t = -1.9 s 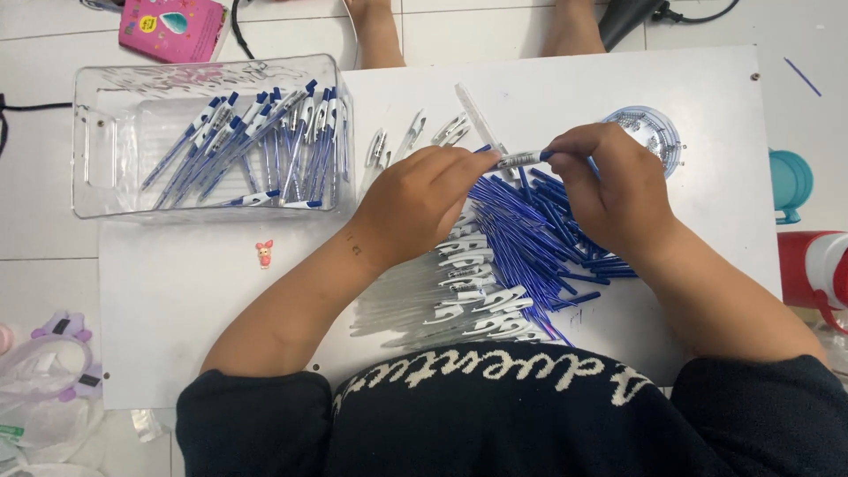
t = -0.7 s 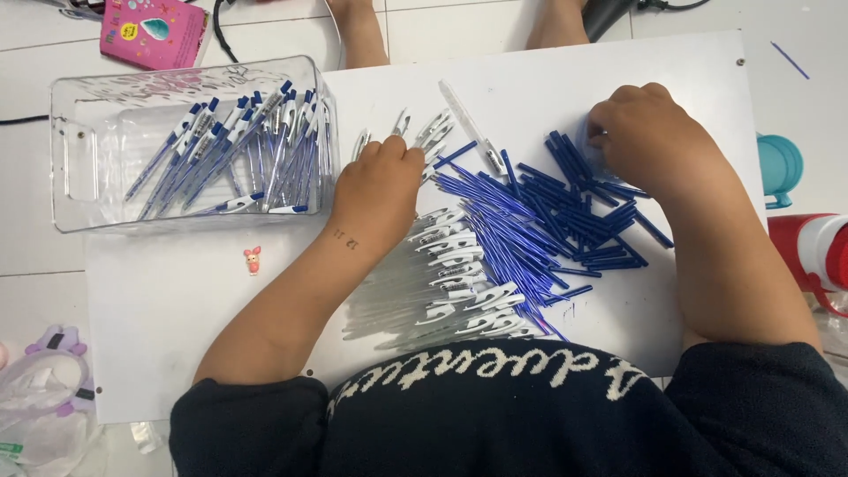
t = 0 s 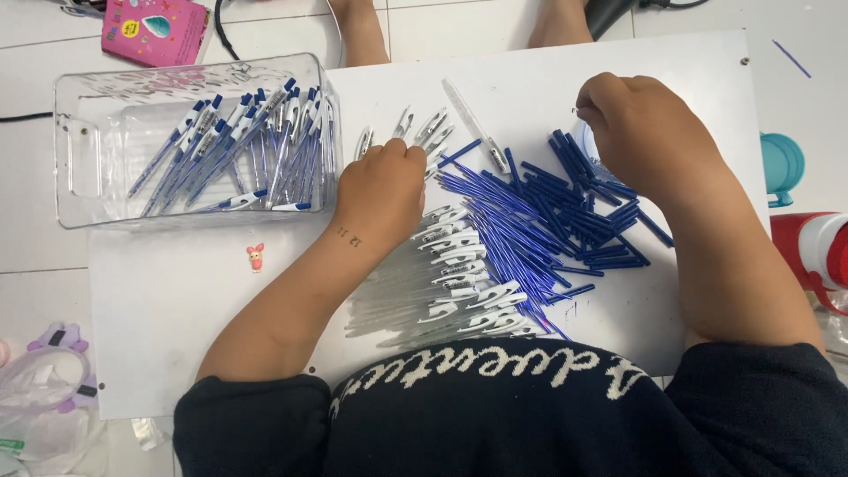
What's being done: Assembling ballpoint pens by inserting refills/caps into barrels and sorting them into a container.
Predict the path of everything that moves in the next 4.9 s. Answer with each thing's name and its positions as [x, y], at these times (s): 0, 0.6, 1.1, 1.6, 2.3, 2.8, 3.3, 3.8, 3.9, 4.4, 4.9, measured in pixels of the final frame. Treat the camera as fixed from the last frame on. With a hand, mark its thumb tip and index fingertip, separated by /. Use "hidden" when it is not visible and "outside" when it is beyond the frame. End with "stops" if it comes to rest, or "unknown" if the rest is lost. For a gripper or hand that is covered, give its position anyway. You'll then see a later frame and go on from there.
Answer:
clear pen barrel with white clip: [429, 158] [478, 163] [484, 170] [467, 153] [464, 154] [476, 163] stops
dark blue pen plunger tube: hidden hidden hidden hidden hidden hidden hidden [509, 165] [513, 151] [528, 150] [505, 161]
left hand: [405, 186]/[407, 184] [457, 170]/[478, 150] [459, 181]/[488, 160] [448, 168]/[469, 145] [432, 174]/[464, 136] [440, 177]/[477, 152] [454, 170]/[473, 147] [454, 170]/[473, 149] [453, 170]/[470, 148] [457, 171]/[478, 149] [452, 167]/[478, 147]
right hand: [595, 107]/[592, 111] [517, 159]/[501, 157] [507, 164]/[496, 153] [509, 200]/[506, 190] [537, 183]/[538, 174] [543, 170]/[541, 162] [534, 161]/[532, 148] [523, 173]/[526, 165] [526, 160]/[528, 152] [534, 158]/[543, 137] [515, 160]/[502, 152]

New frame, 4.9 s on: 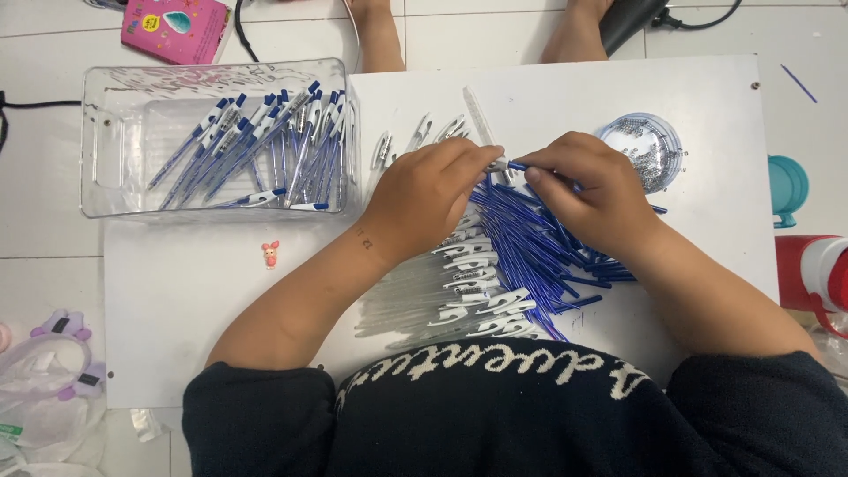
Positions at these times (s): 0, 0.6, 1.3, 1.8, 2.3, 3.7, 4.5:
clear pen barrel with white clip: [494, 166] [517, 186] [326, 106] hidden hidden hidden hidden
clear pen barrel with white clip: hidden hidden [448, 140] [448, 140] [448, 140] [498, 165] [490, 152]
left hand: [472, 170]/[498, 152] [492, 192]/[510, 186] [326, 114]/[325, 97] [425, 212]/[418, 178] [399, 195]/[417, 186] [459, 184]/[479, 171] [453, 174]/[472, 157]
right hand: [533, 166]/[520, 158] [529, 180]/[524, 164] [651, 88]/[649, 102] [632, 141]/[626, 135] [640, 140]/[633, 146] [555, 167]/[551, 158] [538, 223]/[525, 218]

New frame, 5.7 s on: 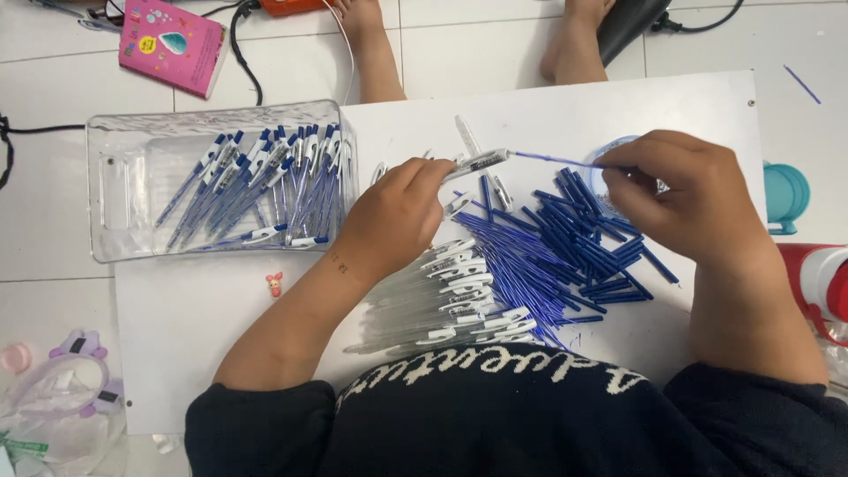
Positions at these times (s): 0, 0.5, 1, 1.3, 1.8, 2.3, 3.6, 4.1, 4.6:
clear pen barrel with white clip: [458, 170] [461, 177] [462, 180] [466, 182] [476, 196] [477, 196] [331, 131] hidden hidden
thin blue ink refill: [556, 160] [541, 165] [522, 169] [512, 173] [522, 193] [526, 192] hidden hidden hidden
left hand: [429, 197]/[451, 169] [430, 202]/[453, 176] [434, 205]/[457, 175] [436, 200]/[463, 179] [449, 210]/[476, 189] [448, 211]/[478, 191] [305, 180]/[317, 133] [427, 219]/[426, 193] [456, 242]/[439, 243]
right hand: [612, 172]/[598, 165] [589, 167]/[582, 159] [554, 191]/[554, 162] [545, 203]/[541, 191] [563, 200]/[555, 187] [602, 181]/[607, 180] [619, 148]/[620, 153] [615, 181]/[614, 173] [625, 152]/[620, 150]

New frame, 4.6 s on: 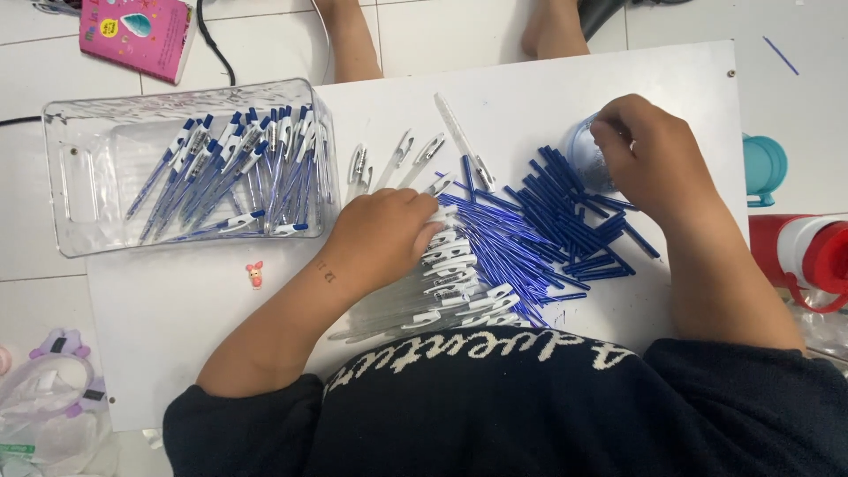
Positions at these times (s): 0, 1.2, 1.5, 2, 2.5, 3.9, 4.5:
clear pen barrel with white clip: [440, 216] [468, 228] [468, 230] [452, 214] stops
left hand: [436, 226]/[420, 227] [466, 234]/[477, 218] [468, 236]/[475, 218] [453, 215]/[464, 195] [455, 215]/[463, 198] [452, 210]/[465, 196] [451, 209]/[464, 191]
right hand: [602, 129]/[598, 128] [500, 215]/[488, 210] [493, 220]/[482, 214] [495, 237]/[492, 221] [501, 233]/[500, 223] [565, 197]/[535, 150] [519, 210]/[514, 197]

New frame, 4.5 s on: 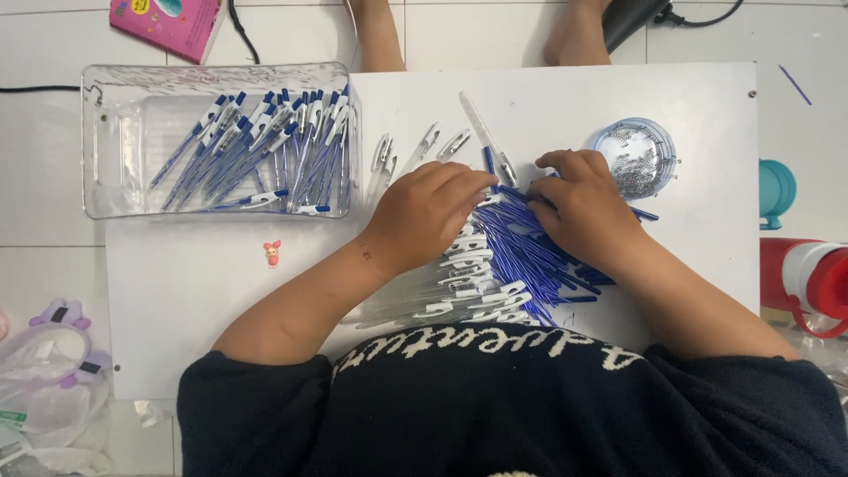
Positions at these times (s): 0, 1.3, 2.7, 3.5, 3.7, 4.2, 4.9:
clear pen barrel with white clip: [486, 199] [479, 213] [333, 103] hidden hidden hidden hidden
clear pen barrel with white clip: hidden hidden [432, 197] [457, 179] [461, 176] [498, 183] [487, 177]
left hand: [480, 195]/[494, 178] [497, 221]/[505, 202] [331, 115]/[329, 84] [420, 205]/[434, 198] [437, 200]/[456, 172] [463, 204]/[501, 170] [469, 193]/[491, 169]
right hand: [541, 205]/[536, 193] [524, 217]/[514, 213] [620, 162]/[631, 163] [622, 158]/[618, 160] [624, 150]/[624, 149] [561, 181]/[553, 175] [530, 208]/[534, 181]

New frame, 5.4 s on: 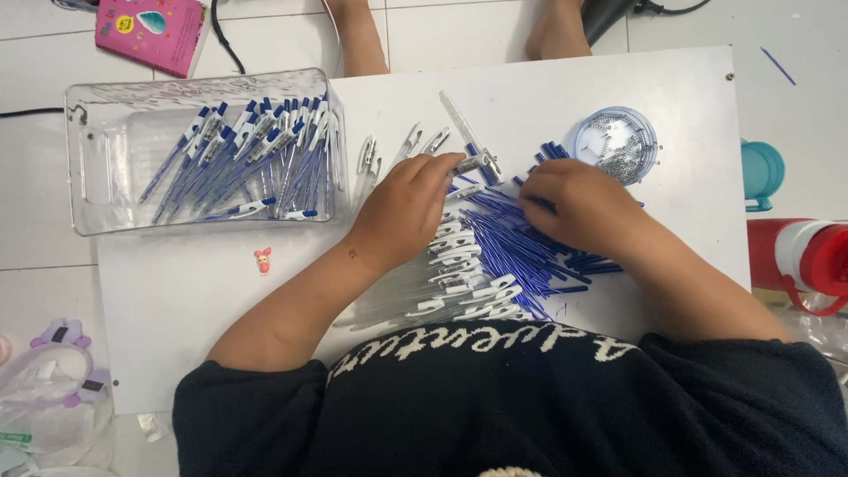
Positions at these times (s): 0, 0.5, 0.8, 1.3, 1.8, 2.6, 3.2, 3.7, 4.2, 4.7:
clear pen barrel with white clip: [457, 167] [452, 162] [459, 173] [456, 171] [454, 172] [480, 192] [490, 189] [396, 154] [296, 116] hidden
thin blue ink refill: hidden [532, 153] [525, 162] [514, 155] [490, 163] hidden hidden hidden hidden hidden
left hand: [443, 180]/[461, 159] [427, 176]/[453, 154] [440, 183]/[462, 161] [448, 184]/[460, 161] [451, 183]/[461, 162] [461, 198]/[481, 178] [464, 201]/[486, 182] [449, 194]/[468, 179] [307, 131]/[286, 91] [410, 206]/[408, 204]
right hand: [524, 205]/[518, 197] [580, 141]/[568, 144] [568, 147]/[561, 150] [537, 179]/[536, 165] [524, 193]/[522, 185] [514, 193]/[512, 189] [520, 198]/[518, 175] [516, 236]/[511, 175] [599, 119]/[599, 120] [596, 152]/[594, 142]

